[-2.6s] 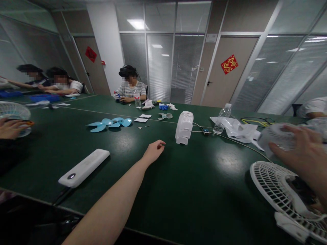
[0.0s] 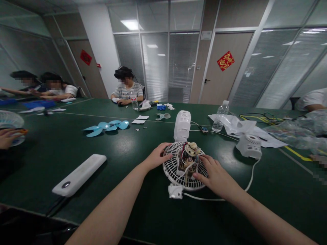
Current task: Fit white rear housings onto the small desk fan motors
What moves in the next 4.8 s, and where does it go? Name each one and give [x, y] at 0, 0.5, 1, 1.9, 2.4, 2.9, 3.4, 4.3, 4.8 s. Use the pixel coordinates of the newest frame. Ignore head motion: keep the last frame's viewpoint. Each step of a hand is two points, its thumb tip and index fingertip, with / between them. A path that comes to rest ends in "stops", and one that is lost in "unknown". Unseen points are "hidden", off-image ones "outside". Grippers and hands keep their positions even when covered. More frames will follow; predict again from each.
white fan grille with motor and cord: [186, 165] [185, 165] [185, 165] [185, 174] stops
white vented rear housing: [183, 120] [183, 120] [188, 116] [189, 153] stops
left hand: [172, 154]/[173, 144] [171, 151]/[170, 144] [171, 151]/[170, 143] [182, 166]/[179, 141] [182, 170]/[180, 143] [182, 171]/[181, 142] unknown
right hand: [195, 173]/[197, 157] [189, 129]/[192, 118] [185, 120]/[198, 108] [184, 167]/[202, 142] [190, 171]/[200, 142] [191, 172]/[200, 141] [193, 173]/[199, 141] [194, 175]/[196, 145] [195, 173]/[196, 144]

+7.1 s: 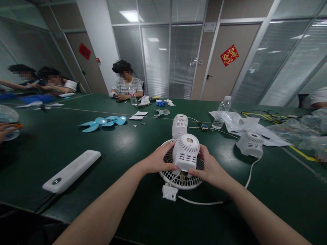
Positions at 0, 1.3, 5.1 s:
white vented rear housing: [186, 152] [186, 153] [254, 138]
left hand: [177, 168]/[179, 141] [176, 171]/[179, 143] [158, 145]/[161, 140]

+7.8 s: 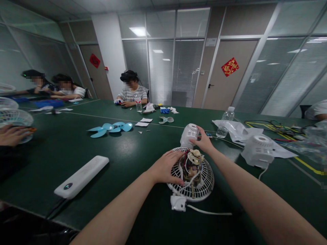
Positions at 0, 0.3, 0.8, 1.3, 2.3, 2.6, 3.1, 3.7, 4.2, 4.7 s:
white fan grille with motor and cord: [191, 174] [190, 174] [191, 174] [192, 177] [191, 181] stops
white vented rear housing: [190, 135] [190, 133] [207, 126] [200, 155] [196, 162] stops
left hand: [185, 186]/[186, 153] [185, 185]/[186, 152] [185, 186]/[186, 152] [186, 184]/[185, 151] [189, 181]/[186, 150] [190, 179]/[186, 150] [188, 177]/[188, 151] [187, 176]/[186, 151] [188, 176]/[188, 151] [189, 178]/[188, 151]
right hand: [190, 140]/[196, 126] [192, 137]/[197, 125] [206, 135]/[220, 122] [201, 170]/[215, 144] [200, 180]/[207, 149] [202, 178]/[207, 149] [201, 181]/[205, 150] [200, 181]/[204, 151] stops

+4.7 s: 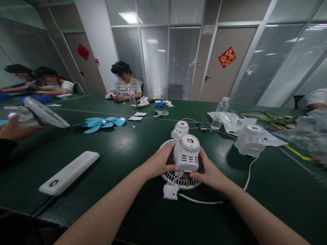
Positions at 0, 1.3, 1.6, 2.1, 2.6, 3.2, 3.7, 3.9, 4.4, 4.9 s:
left hand: [179, 169]/[180, 142] [180, 171]/[178, 145] [180, 170]/[178, 144] [180, 170]/[178, 145] [179, 172]/[177, 145] [180, 168]/[178, 142] [179, 170]/[178, 141] [179, 171]/[178, 141] [177, 162]/[174, 139] [173, 151]/[174, 140]
right hand: [189, 173]/[195, 143] [184, 171]/[200, 141] [183, 170]/[199, 141] [185, 170]/[197, 141] [185, 171]/[197, 143] [189, 172]/[196, 141] [190, 171]/[195, 144] [190, 172]/[195, 144] [196, 164]/[201, 140] [188, 175]/[197, 141]

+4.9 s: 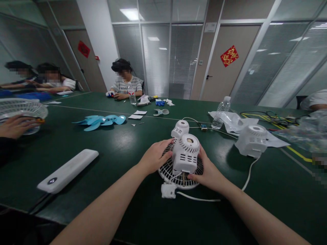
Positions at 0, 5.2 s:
white fan grille with motor and cord: [181, 171] [224, 177]
white vented rear housing: [186, 154] [259, 131]
left hand: [173, 151]/[174, 139] [166, 151]/[168, 142]
right hand: [188, 175]/[198, 141] [230, 192]/[230, 169]

